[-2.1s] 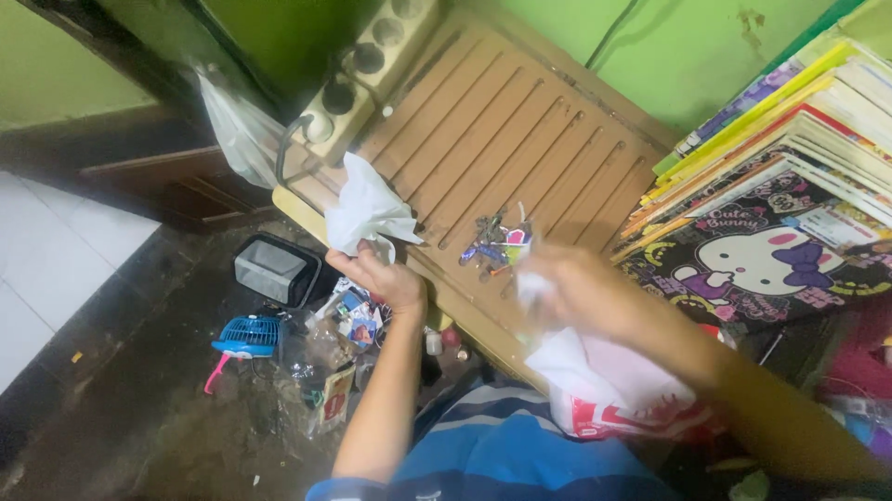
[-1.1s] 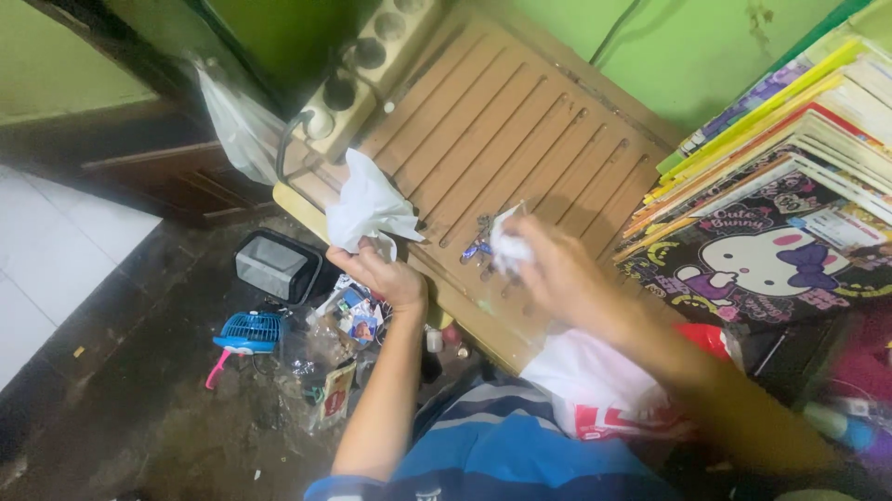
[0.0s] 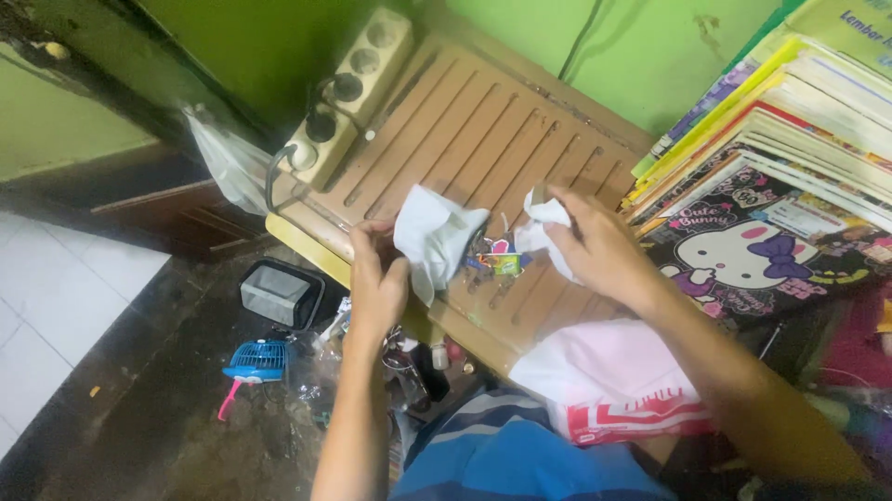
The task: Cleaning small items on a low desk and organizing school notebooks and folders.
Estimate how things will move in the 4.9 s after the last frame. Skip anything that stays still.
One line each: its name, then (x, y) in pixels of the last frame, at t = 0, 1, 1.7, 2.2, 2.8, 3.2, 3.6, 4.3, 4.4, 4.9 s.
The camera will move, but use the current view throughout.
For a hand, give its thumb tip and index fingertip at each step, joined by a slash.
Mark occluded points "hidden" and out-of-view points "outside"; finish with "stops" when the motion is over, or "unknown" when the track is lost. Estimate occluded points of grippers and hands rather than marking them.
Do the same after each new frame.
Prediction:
white tissue sheet: (433, 237) (419, 230) (446, 246) (483, 241) (425, 216) (405, 219) (407, 225) (431, 227) (433, 224) (373, 204)
small crumpled white tissue: (546, 230) (521, 239) (505, 241) (494, 222) (522, 190) (490, 231) (482, 245) (475, 228) (463, 209) (501, 189)
pile of wrappers and dust: (495, 257) (495, 257) hidden hidden (408, 220) (387, 223) (390, 229) (437, 239) (442, 238) (361, 213)
left hand: (401, 257)/(390, 230) (438, 253)/(430, 254) (494, 269)/(466, 245) (459, 225)/(465, 204) (373, 204)/(421, 190) (356, 219)/(397, 195) (362, 224)/(395, 204) (400, 230)/(440, 216) (400, 228)/(444, 213) (328, 215)/(365, 186)
right hand: (554, 226)/(551, 194) (523, 260)/(529, 230) (498, 274)/(487, 260) (505, 243)/(497, 213) (549, 194)/(522, 165) (478, 274)/(481, 243) (488, 277)/(482, 267) (464, 230)/(458, 210) (468, 217)/(461, 205) (508, 218)/(504, 207)

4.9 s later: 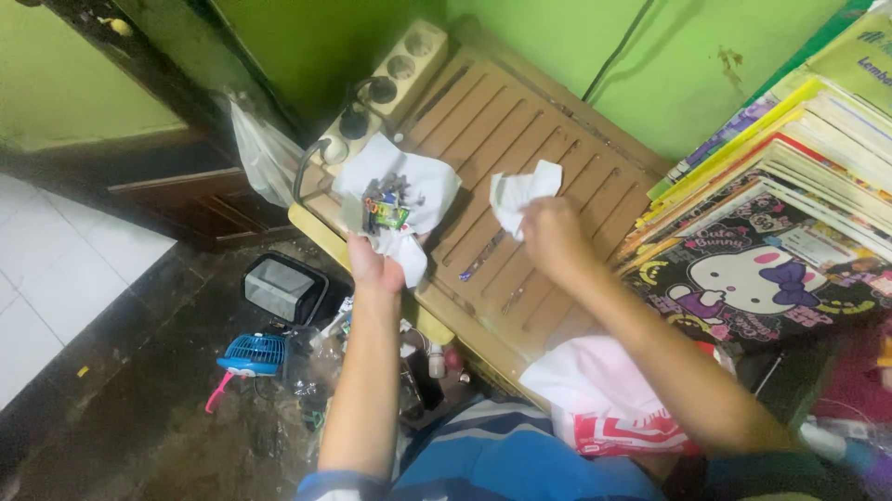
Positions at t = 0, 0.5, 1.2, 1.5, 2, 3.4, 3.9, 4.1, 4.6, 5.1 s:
white tissue sheet: (397, 198) (397, 202) (398, 200) (399, 202) (431, 214) (423, 192) (419, 192) (406, 194) (419, 191) (419, 192)
small crumpled white tissue: (523, 195) (482, 233) (458, 256) (451, 268) (485, 185) (484, 270) (481, 241) (449, 180) (545, 216) (519, 268)
pile of wrappers and dust: (387, 203) (390, 207) (391, 208) (393, 210) (437, 224) (419, 203) (419, 205) (420, 212) (417, 204) (418, 205)
left hand: (353, 203)/(391, 180) (359, 206)/(394, 186) (357, 208)/(393, 188) (361, 211)/(392, 193) (399, 213)/(441, 198) (379, 200)/(418, 179) (377, 202)/(420, 184) (386, 204)/(421, 188) (375, 201)/(419, 183) (378, 200)/(418, 182)
right hand: (527, 223)/(523, 213) (466, 276)/(478, 258) (449, 297)/(456, 283) (456, 299)/(458, 279) (489, 204)/(492, 187) (487, 308)/(483, 299) (488, 268)/(486, 252) (458, 208)/(451, 190) (540, 240)/(539, 225) (524, 288)/(524, 269)

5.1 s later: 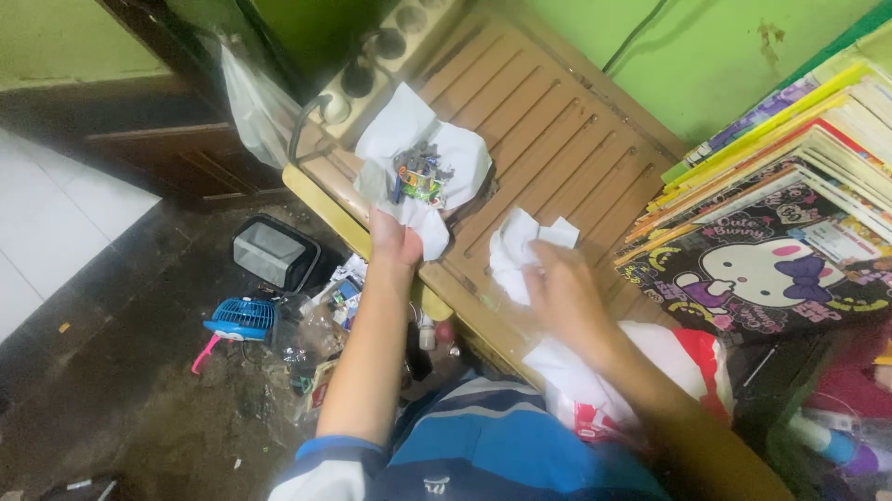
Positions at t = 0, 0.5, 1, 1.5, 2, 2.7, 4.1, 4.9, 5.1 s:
white tissue sheet: (421, 161) (422, 162) (420, 164) (410, 169) (418, 163) (424, 157) (428, 174) (468, 189) (445, 181)
small crumpled white tissue: (524, 248) (507, 264) (516, 256) (440, 160) (454, 273) (509, 251) (523, 240) (557, 157) (575, 207)
pile of wrappers and dust: (420, 175) (419, 175) (422, 177) (416, 185) (417, 175) (421, 173) (427, 186) (470, 199) (447, 193)
left hand: (376, 168)/(419, 150) (375, 168)/(420, 151) (379, 170)/(422, 152) (387, 170)/(422, 157) (376, 168)/(418, 151) (376, 164)/(421, 148) (383, 177)/(421, 159) (430, 180)/(476, 172) (401, 178)/(442, 161)
right hand: (528, 270)/(529, 249) (500, 295)/(517, 274) (518, 277)/(515, 260) (454, 172)/(446, 153) (473, 294)/(454, 273) (529, 255)/(519, 265) (516, 273)/(529, 272) (562, 187)/(563, 182) (578, 217)/(582, 206)

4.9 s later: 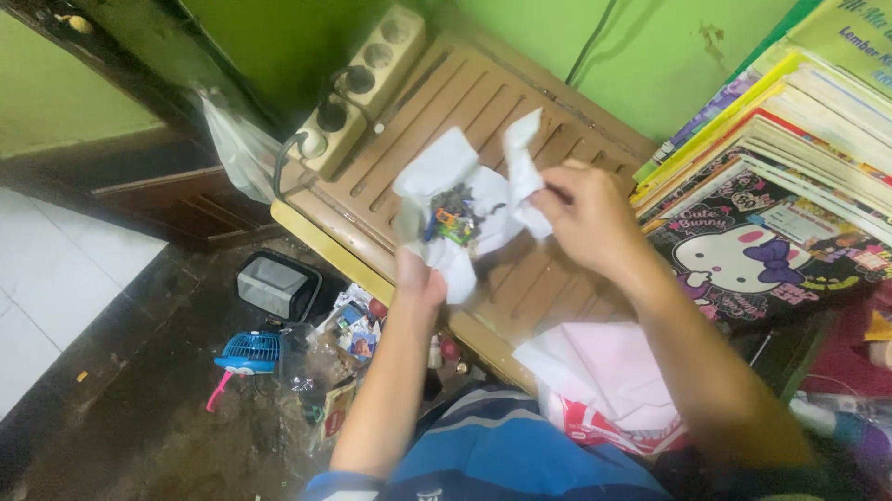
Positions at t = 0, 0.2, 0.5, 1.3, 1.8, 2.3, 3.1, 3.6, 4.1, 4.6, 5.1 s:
white tissue sheet: (449, 209) (426, 204) (404, 203) (442, 220) (490, 227) (560, 227) (876, 457) outside (833, 500) (815, 462) (815, 462)
small crumpled white tissue: (524, 173) (551, 216) (548, 216) (503, 200) (513, 203) hidden hidden hidden hidden hidden hidden
pile of wrappers and dust: (452, 218) (429, 215) (405, 212) (454, 230) hidden hidden hidden hidden hidden hidden hidden
left hand: (412, 205)/(455, 192) (384, 205)/(422, 185) (357, 206)/(396, 183) (408, 224)/(446, 204) (479, 220)/(495, 193) (554, 242)/(576, 236) (818, 400)/(805, 380) (812, 428)/(798, 412) (832, 478)/(817, 466) (862, 472)/(857, 466) outside
right hand: (532, 200)/(533, 195) (555, 226)/(558, 215) (533, 247)/(548, 244) (507, 224)/(514, 211) (541, 231)/(558, 184) (588, 296)/(606, 255) outside outside outside outside outside

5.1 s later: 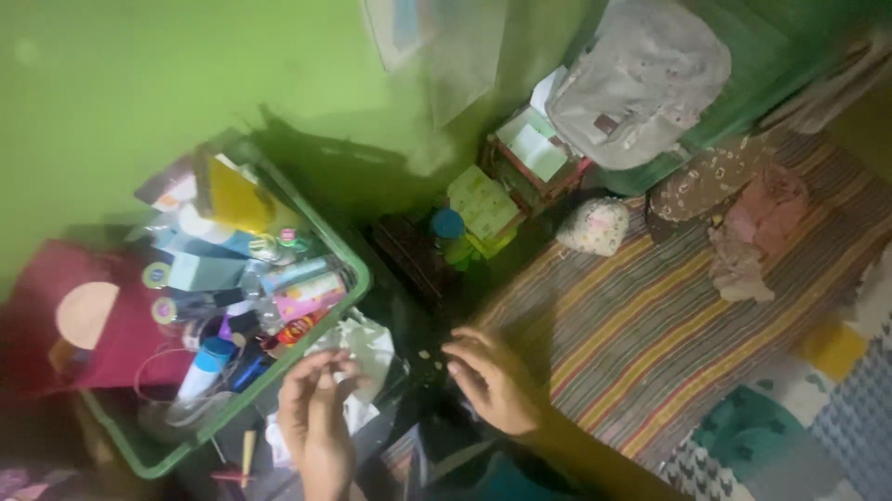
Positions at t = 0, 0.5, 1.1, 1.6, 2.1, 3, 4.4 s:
stack of notebooks and folders: (534, 145) (534, 145) (534, 145) (534, 145) (534, 145) (542, 185) (536, 200)
left hand: (323, 381)/(324, 357) (434, 308)/(442, 303) (469, 325)/(466, 319) (469, 320)/(462, 314) (508, 267)/(498, 249) (535, 235)/(542, 232) (548, 250)/(537, 237)
right hand: (452, 364)/(448, 346) (502, 354)/(500, 340) (525, 326)/(524, 328) (540, 331)/(535, 326) (541, 250)/(535, 245) (558, 202)/(573, 177) (559, 222)/(563, 213)

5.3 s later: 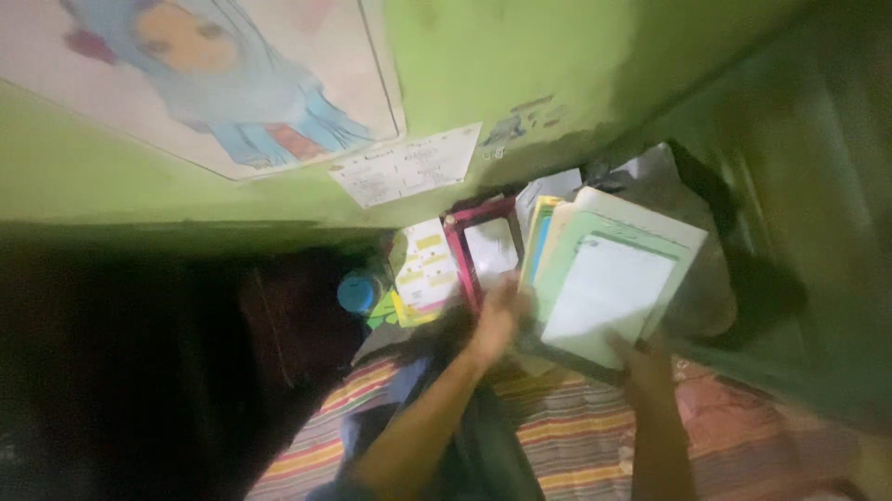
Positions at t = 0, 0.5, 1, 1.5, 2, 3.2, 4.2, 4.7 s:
stack of notebooks and folders: (602, 285) (563, 318) (532, 339) (556, 349) (564, 332) (615, 385) (403, 418) outside
left hand: (525, 296)/(528, 286) (494, 325)/(487, 297) (469, 341)/(463, 313) (478, 338)/(479, 317) (465, 317)/(479, 318) (480, 328)/(494, 331) (345, 436)/(352, 416) outside
right hand: (610, 332)/(629, 320) (583, 355)/(587, 318) (566, 375)/(559, 332) (595, 388)/(587, 343) (598, 369)/(598, 333) (668, 420)/(658, 404) (465, 385)/(459, 354) outside/(296, 481)

